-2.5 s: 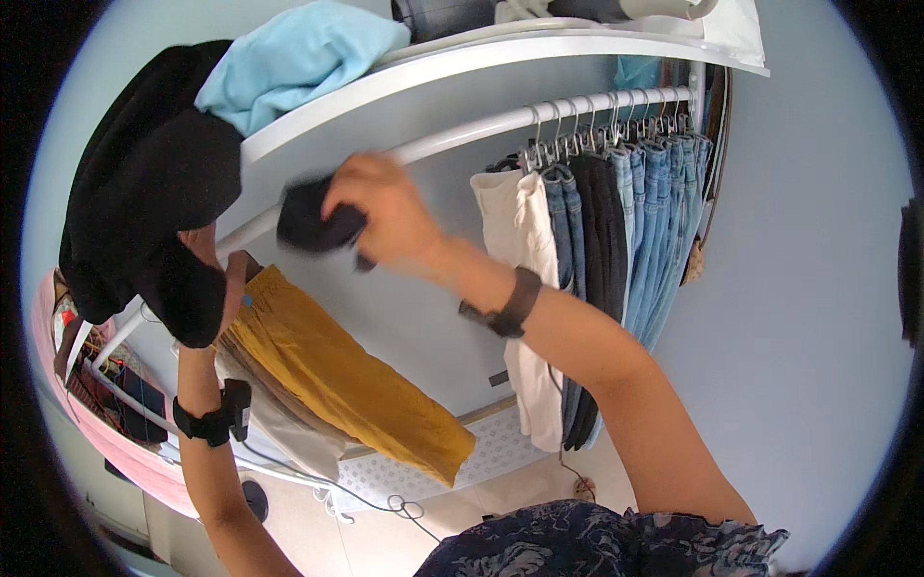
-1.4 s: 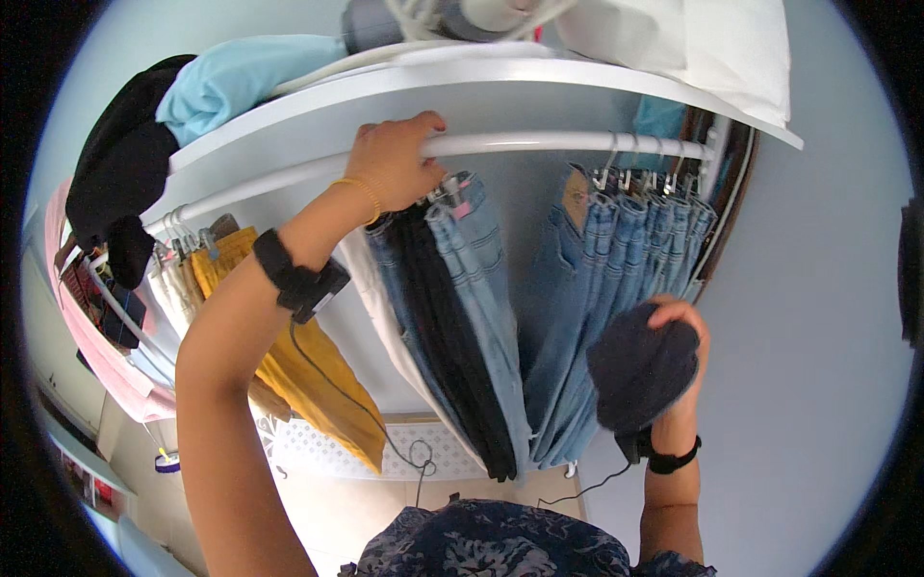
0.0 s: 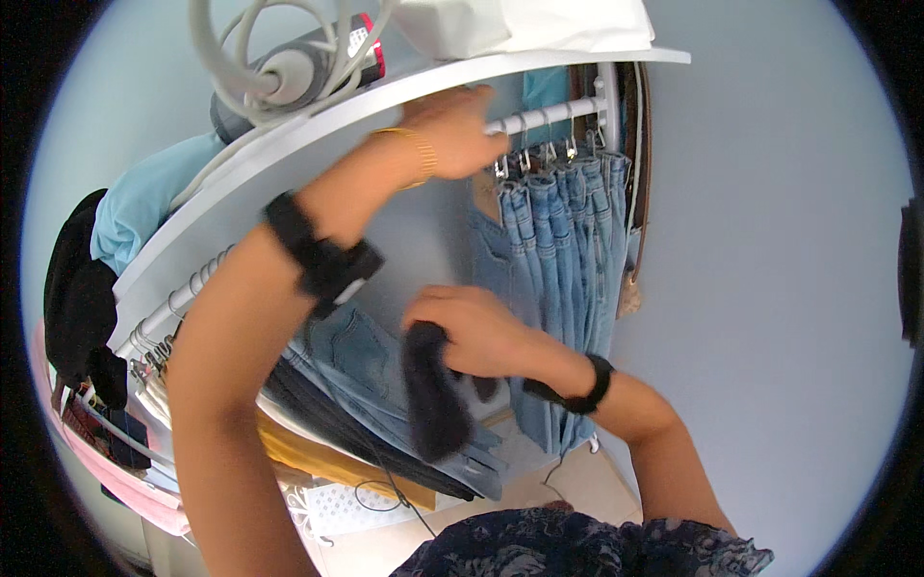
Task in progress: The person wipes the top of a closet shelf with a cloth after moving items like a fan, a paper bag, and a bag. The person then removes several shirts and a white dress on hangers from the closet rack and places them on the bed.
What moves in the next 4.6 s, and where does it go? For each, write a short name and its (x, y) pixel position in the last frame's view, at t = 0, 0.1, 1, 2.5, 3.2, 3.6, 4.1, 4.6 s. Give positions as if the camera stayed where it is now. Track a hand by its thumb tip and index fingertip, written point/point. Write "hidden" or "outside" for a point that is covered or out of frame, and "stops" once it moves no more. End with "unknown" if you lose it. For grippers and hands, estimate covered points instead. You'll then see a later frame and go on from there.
dark cleaning cloth: (435, 392) (507, 374) (531, 140) (561, 77) (606, 129) (584, 235) (563, 374) (630, 411)
bunch of blue jeans on hangers: (556, 274) (554, 259) (452, 327) (447, 328) (428, 343) (435, 339) (448, 337) (426, 326)
left hand: (488, 144)/(476, 101) (555, 146)/(532, 105) (421, 182)/(397, 151) (403, 183)/(388, 152) (416, 184)/(403, 147) (414, 188)/(395, 149) (348, 297)/(301, 248) (385, 270)/(359, 247)
right hand: (436, 342)/(413, 327) (514, 337)/(493, 315) (563, 119)/(562, 86) (586, 39)/(557, 26) (583, 112)/(613, 89) (589, 238)/(598, 197) (578, 356)/(568, 335) (648, 394)/(643, 373)

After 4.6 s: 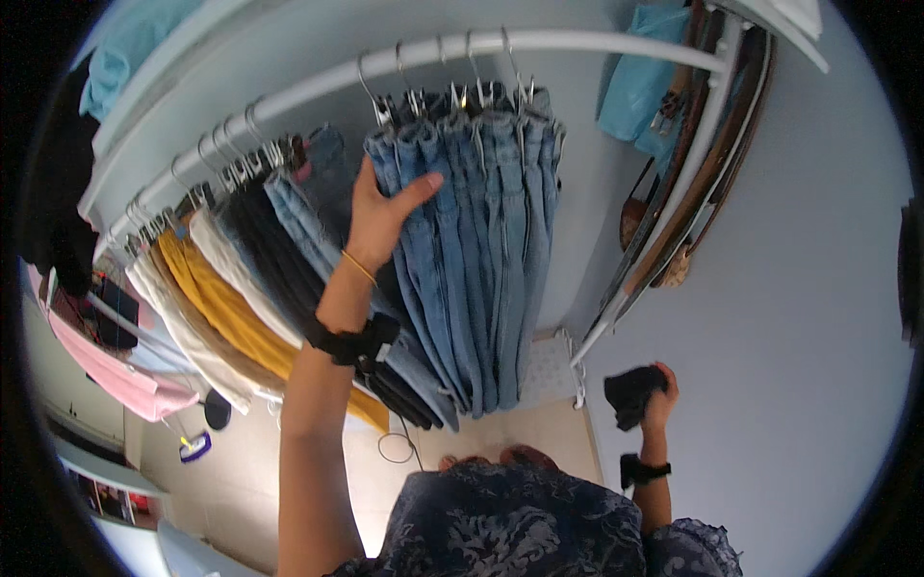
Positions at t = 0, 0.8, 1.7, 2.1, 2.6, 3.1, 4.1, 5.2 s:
dark cleaning cloth: (631, 394) (664, 436) (647, 414) (621, 423) (613, 399) (597, 421) (515, 462) (262, 553)
bunch of blue jeans on hangers: (469, 245) (630, 251) (556, 237) (556, 237) (556, 237) (556, 237) (556, 237) hidden
bunch of cream, black and denim trousers on hangers: (289, 267) (289, 267) (400, 266) (526, 255) (467, 289) stops
bunch of mustard, tan and white trousers on hangers: (217, 317) (217, 317) (217, 317) (217, 317) (217, 317) (260, 286) (451, 264) (451, 264)
left hand: (436, 169)/(410, 138) (646, 195)/(580, 118) (350, 191)/(352, 184) (510, 180)/(453, 143) (131, 290)/(124, 286) (178, 213)/(211, 196) (422, 468)/(409, 452) (261, 567)/(243, 555)
right hand: (654, 384)/(657, 361) (691, 431)/(700, 416) (672, 402)/(677, 387) (651, 406)/(652, 390) (643, 381)/(640, 364) (617, 404)/(624, 386) (515, 433)/(505, 425) (253, 540)/(242, 538)

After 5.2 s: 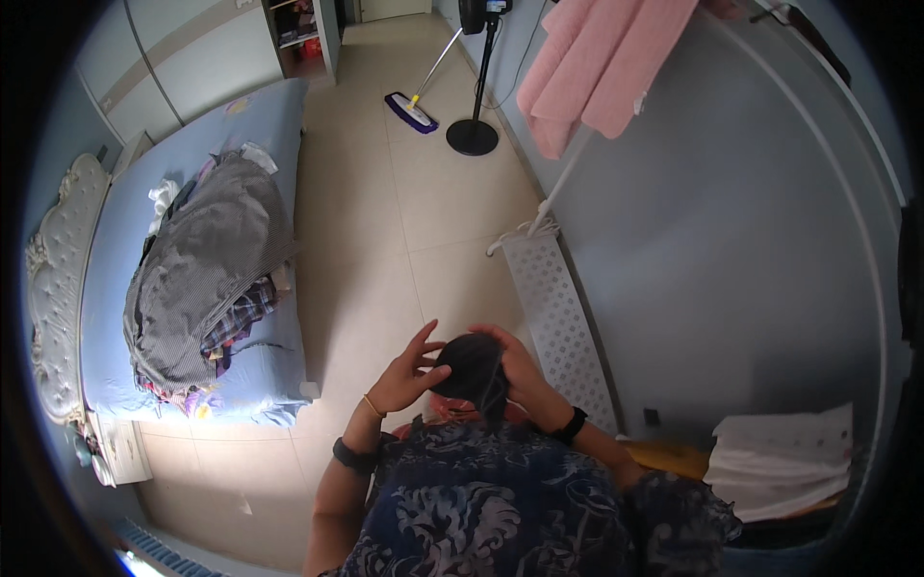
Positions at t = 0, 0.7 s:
dark cleaning cloth: (472, 371) (521, 255)
left hand: (443, 371)/(432, 326) (525, 287)/(527, 260)
right hand: (485, 353)/(473, 330) (541, 244)/(522, 244)

